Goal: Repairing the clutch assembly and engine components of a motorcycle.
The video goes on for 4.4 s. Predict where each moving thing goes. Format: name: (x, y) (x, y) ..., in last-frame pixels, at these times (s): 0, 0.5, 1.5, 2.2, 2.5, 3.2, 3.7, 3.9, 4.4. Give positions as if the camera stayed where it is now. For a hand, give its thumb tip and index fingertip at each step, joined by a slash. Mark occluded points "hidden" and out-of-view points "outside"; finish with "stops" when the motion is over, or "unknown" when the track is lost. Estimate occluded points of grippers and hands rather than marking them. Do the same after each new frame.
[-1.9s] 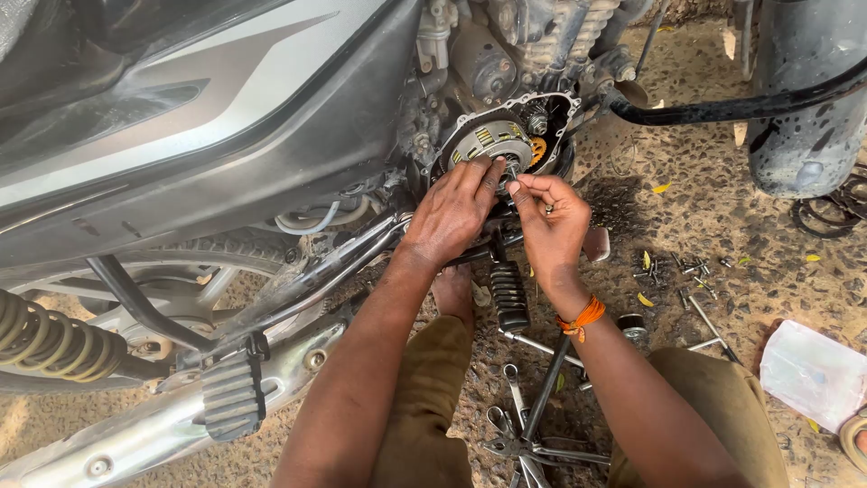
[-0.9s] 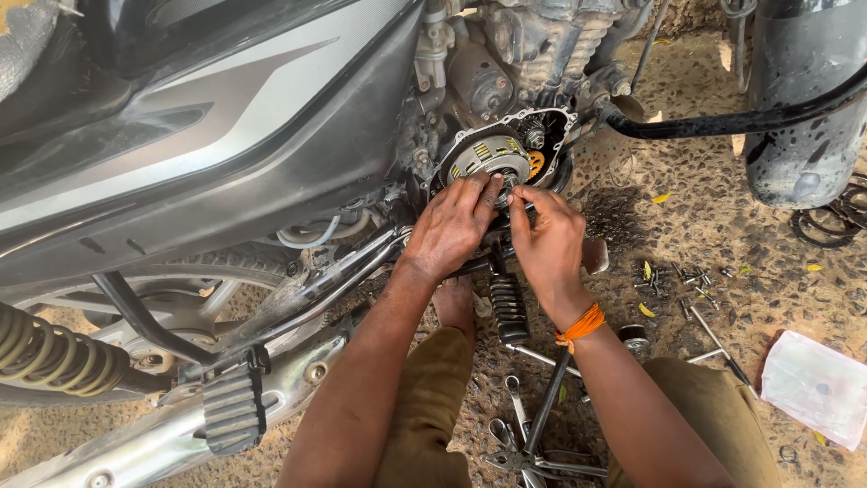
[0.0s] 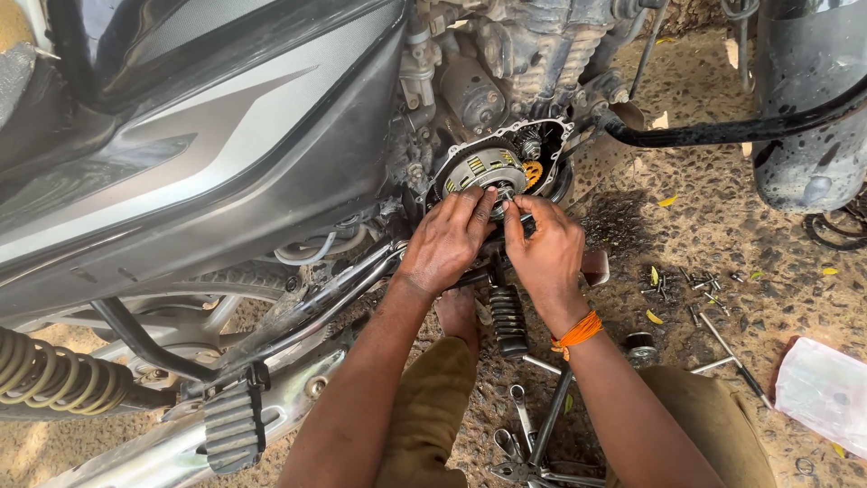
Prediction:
left hand: (489, 232)/(490, 189) (487, 232)/(489, 191) (485, 232)/(487, 189) (481, 228)/(485, 190) (474, 224)/(486, 188) stops
right hand: (510, 205)/(518, 202) (511, 203)/(519, 200) (505, 201)/(513, 196) (505, 203)/(514, 201) (521, 193)/(517, 222) (509, 198)/(514, 203) (507, 196)/(520, 207) (506, 201)/(520, 204) (517, 199)/(523, 200)

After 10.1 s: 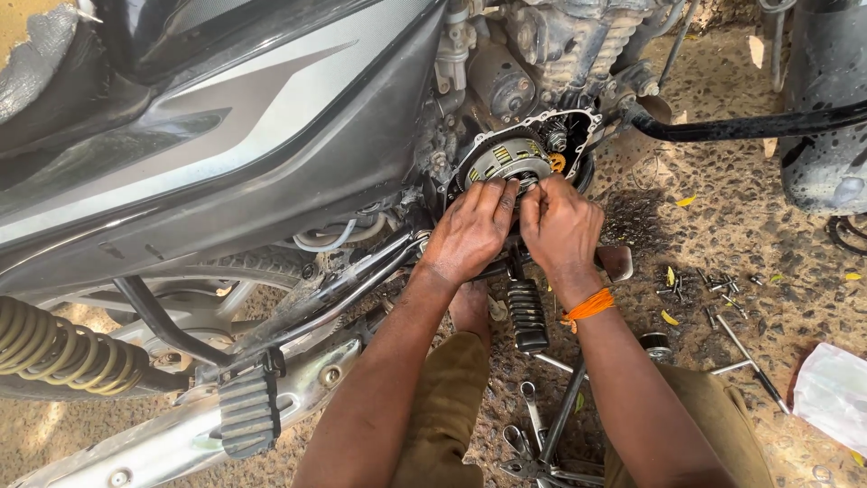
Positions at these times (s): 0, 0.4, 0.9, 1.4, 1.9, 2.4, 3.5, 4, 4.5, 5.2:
small steel bolt: (531, 183) (531, 185) (531, 187) (532, 183) (532, 186) hidden (542, 215) (533, 218) (519, 222) (517, 216)
left hand: (499, 219)/(510, 180) (500, 215)/(510, 178) (496, 218)/(509, 179) (497, 221)/(510, 181) (501, 221)/(513, 182) (500, 220)/(513, 182) (519, 232)/(528, 225) (521, 217)/(545, 212) (522, 215)/(537, 213) (512, 225)/(531, 210)
right hand: (540, 185)/(543, 196) (541, 179)/(541, 204) (536, 187)/(541, 200) (540, 182)/(543, 200) (530, 188)/(543, 194) (546, 186)/(544, 201) (559, 224)/(549, 211) (540, 230)/(539, 217) (526, 232)/(527, 222) (522, 225)/(525, 213)

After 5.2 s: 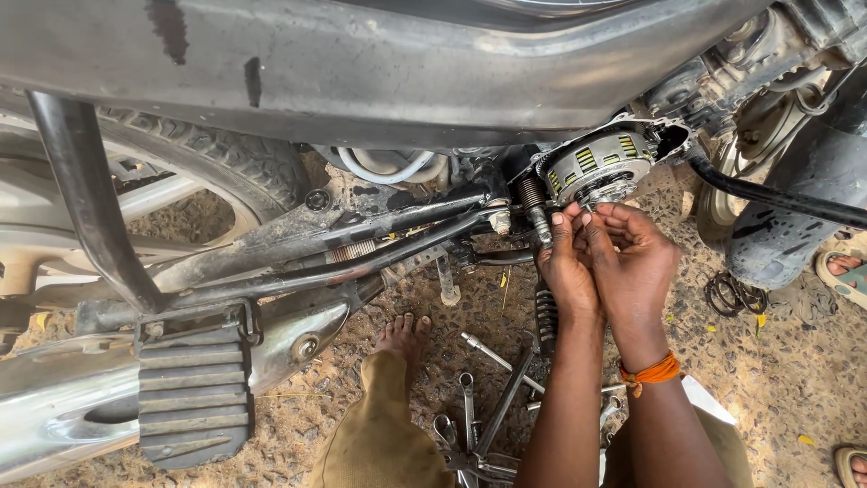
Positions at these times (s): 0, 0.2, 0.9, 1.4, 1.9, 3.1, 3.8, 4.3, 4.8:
right hand: (591, 219)/(598, 208) (592, 218)/(599, 213) (597, 215)/(597, 214) (602, 210)/(592, 223) (590, 215)/(598, 214) (597, 214)/(605, 224) (599, 216)/(600, 226) stops

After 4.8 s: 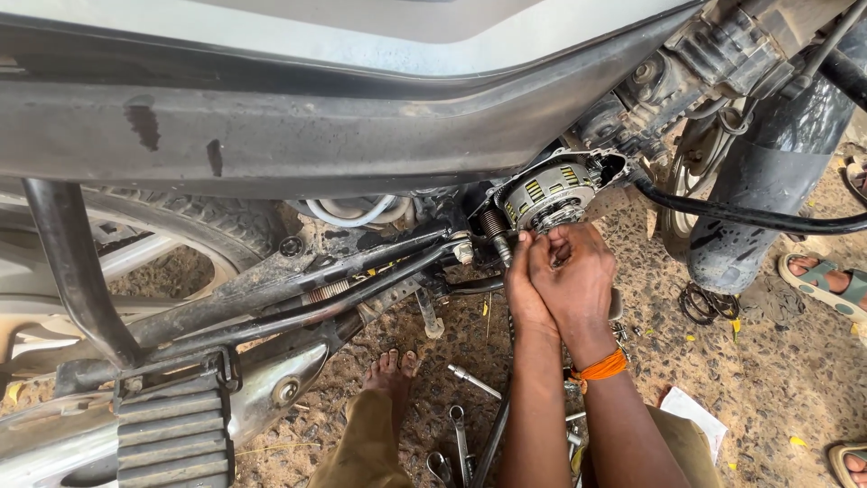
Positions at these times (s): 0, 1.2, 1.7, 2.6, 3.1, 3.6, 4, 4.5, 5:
small steel bolt: hidden (543, 229) (544, 225) (558, 222) (551, 224) (552, 221) (557, 221) (534, 211) hidden
left hand: (524, 236)/(542, 236) (499, 237)/(539, 231) (494, 237)/(541, 228) (488, 241)/(543, 224) (482, 241)/(543, 229) (486, 242)/(541, 231) (494, 244)/(549, 243) (492, 255)/(481, 258) (691, 223)/(615, 215)
right hand: (546, 241)/(552, 244) (550, 236)/(543, 242) (544, 235)/(546, 236) (554, 226)/(546, 242) (549, 231)/(550, 233) (548, 230)/(548, 233) (556, 224)/(545, 235) (544, 212)/(532, 219) (520, 210)/(515, 218)

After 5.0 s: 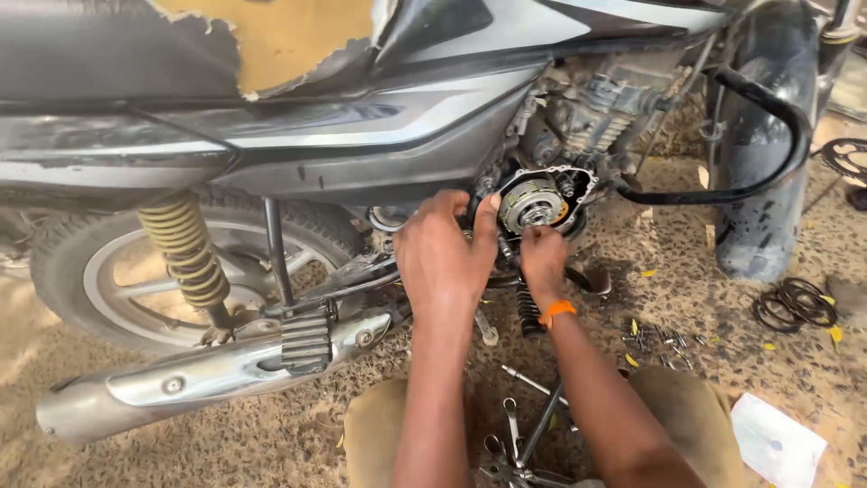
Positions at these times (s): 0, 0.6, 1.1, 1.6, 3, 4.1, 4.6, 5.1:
left hand: (491, 199)/(464, 203) (496, 224)/(478, 223) (500, 209)/(484, 216) (510, 183)/(512, 200) (515, 216)/(495, 227) (442, 276)/(411, 260) unknown
right hand: (527, 228)/(528, 235) (531, 223)/(534, 231) (528, 225)/(527, 227) (525, 224)/(523, 228) (546, 251)/(539, 253) (607, 339)/(612, 336) (602, 325)/(606, 325) (613, 320)/(611, 313)

